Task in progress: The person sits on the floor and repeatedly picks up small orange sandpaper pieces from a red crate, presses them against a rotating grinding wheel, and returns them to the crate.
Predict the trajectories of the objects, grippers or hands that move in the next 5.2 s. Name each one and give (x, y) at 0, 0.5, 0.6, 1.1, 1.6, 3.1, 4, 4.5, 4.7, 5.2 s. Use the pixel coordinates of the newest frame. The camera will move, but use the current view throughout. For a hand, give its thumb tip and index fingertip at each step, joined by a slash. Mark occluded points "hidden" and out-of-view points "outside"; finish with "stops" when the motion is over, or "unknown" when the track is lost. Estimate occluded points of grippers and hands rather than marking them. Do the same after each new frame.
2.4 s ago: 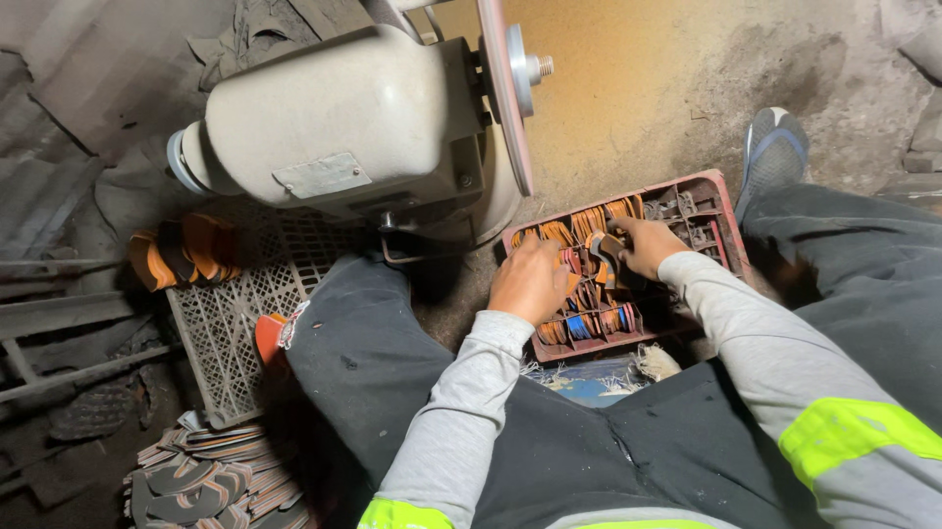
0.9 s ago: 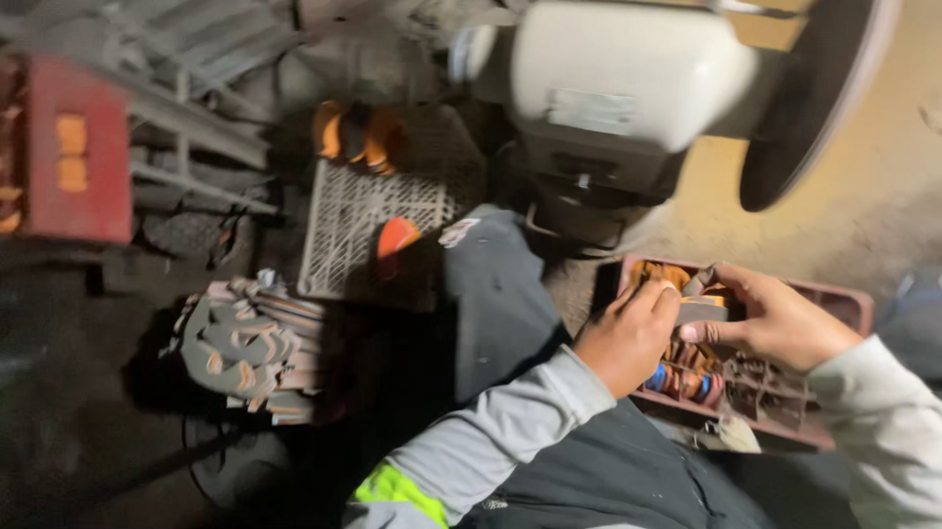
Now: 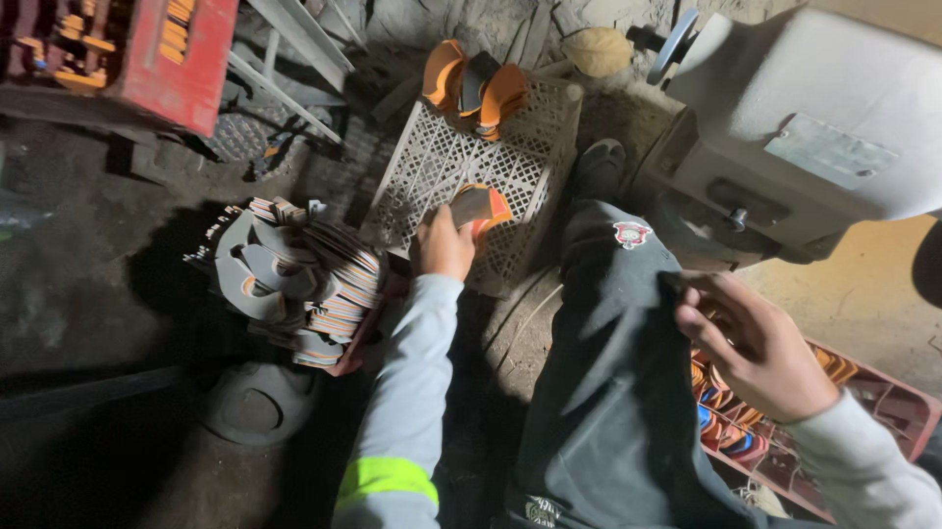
stack of gray and orange curved pieces: (471, 206) (479, 213) (480, 218) (484, 221) (492, 202) (520, 126) (548, 142) stops
orange curved piece: hidden hidden hidden hidden hidden hidden hidden (782, 330) (849, 324) (872, 303)
small dark flat stick: (677, 282) (710, 302) (663, 294) (634, 250) (635, 243) (636, 225) hidden hidden hidden hidden
left hand: (469, 224)/(448, 208) (476, 240)/(452, 213) (472, 242)/(453, 216) (477, 243)/(459, 218) (488, 223)/(471, 198) (525, 152)/(489, 129) (937, 377)/(918, 335) (787, 357)/(773, 324) (828, 376)/(822, 318) (824, 346)/(833, 316)
right hand: (690, 322)/(684, 288) (708, 325)/(702, 309) (673, 320)/(667, 296) (629, 270)/(620, 256) (632, 265)/(622, 250) (625, 263)/(613, 250) (722, 356)/(735, 339) (752, 348)/(771, 339) (837, 363)/(866, 318) (903, 345)/(927, 292)

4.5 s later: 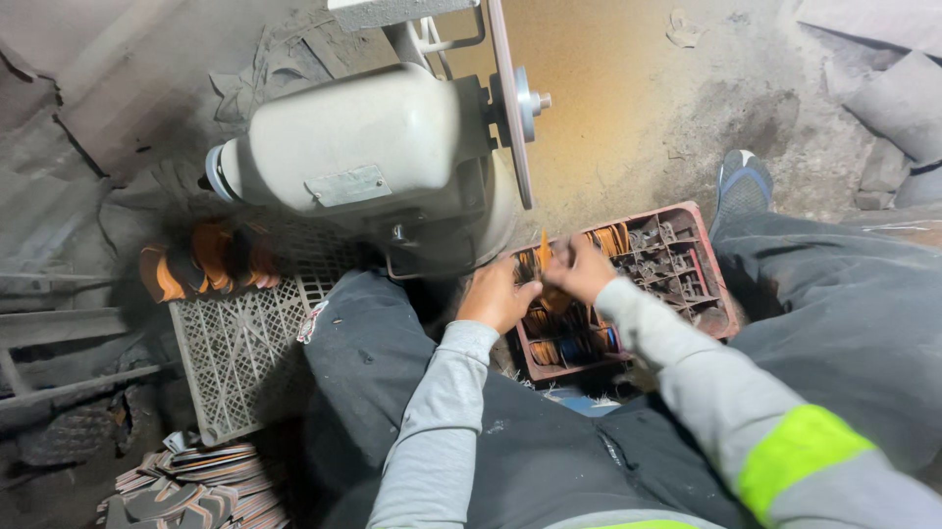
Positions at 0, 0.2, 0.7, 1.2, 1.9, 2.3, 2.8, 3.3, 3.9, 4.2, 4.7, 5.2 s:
orange curved piece: (545, 253) (551, 232) (537, 216) (539, 241) (539, 234) (537, 209) (552, 254) (564, 247) (531, 200) (545, 246) (532, 201) (544, 223)
left hand: (542, 282)/(523, 261) (561, 283)/(536, 240) (547, 261)/(543, 231) (551, 284)/(535, 249) (556, 281)/(553, 248) (547, 255)/(543, 230) (564, 294)/(550, 265) (558, 269)/(537, 239) (537, 236)/(535, 234) (549, 270)/(546, 260) (537, 243)/(550, 229) (546, 256)/(549, 241)
right hand: (548, 274)/(560, 254) (567, 264)/(562, 216) (559, 241)/(542, 195) (573, 257)/(546, 221) (568, 258)/(545, 216) (560, 234)/(542, 184) (572, 285)/(552, 244) (575, 242)/(574, 214) (565, 227)/(541, 193) (579, 253)/(555, 235) (558, 231)/(538, 199) (565, 248)/(547, 220)

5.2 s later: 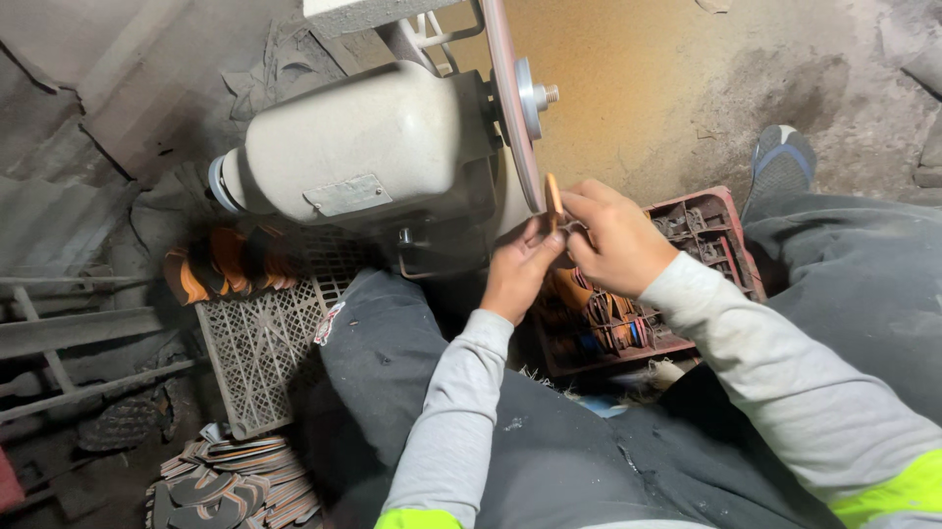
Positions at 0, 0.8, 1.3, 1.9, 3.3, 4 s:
orange curved piece: (553, 203) (557, 207) (546, 206) (572, 205) (562, 211) (556, 245)
left hand: (558, 237)/(561, 221) (561, 244)/(561, 225) (557, 246)/(562, 226) (580, 266)/(554, 227) (573, 259)/(562, 222) (563, 280)/(549, 242)
right hand: (575, 231)/(555, 202) (582, 237)/(562, 212) (573, 243)/(549, 209) (578, 232)/(602, 221) (595, 234)/(567, 193) (588, 271)/(568, 222)

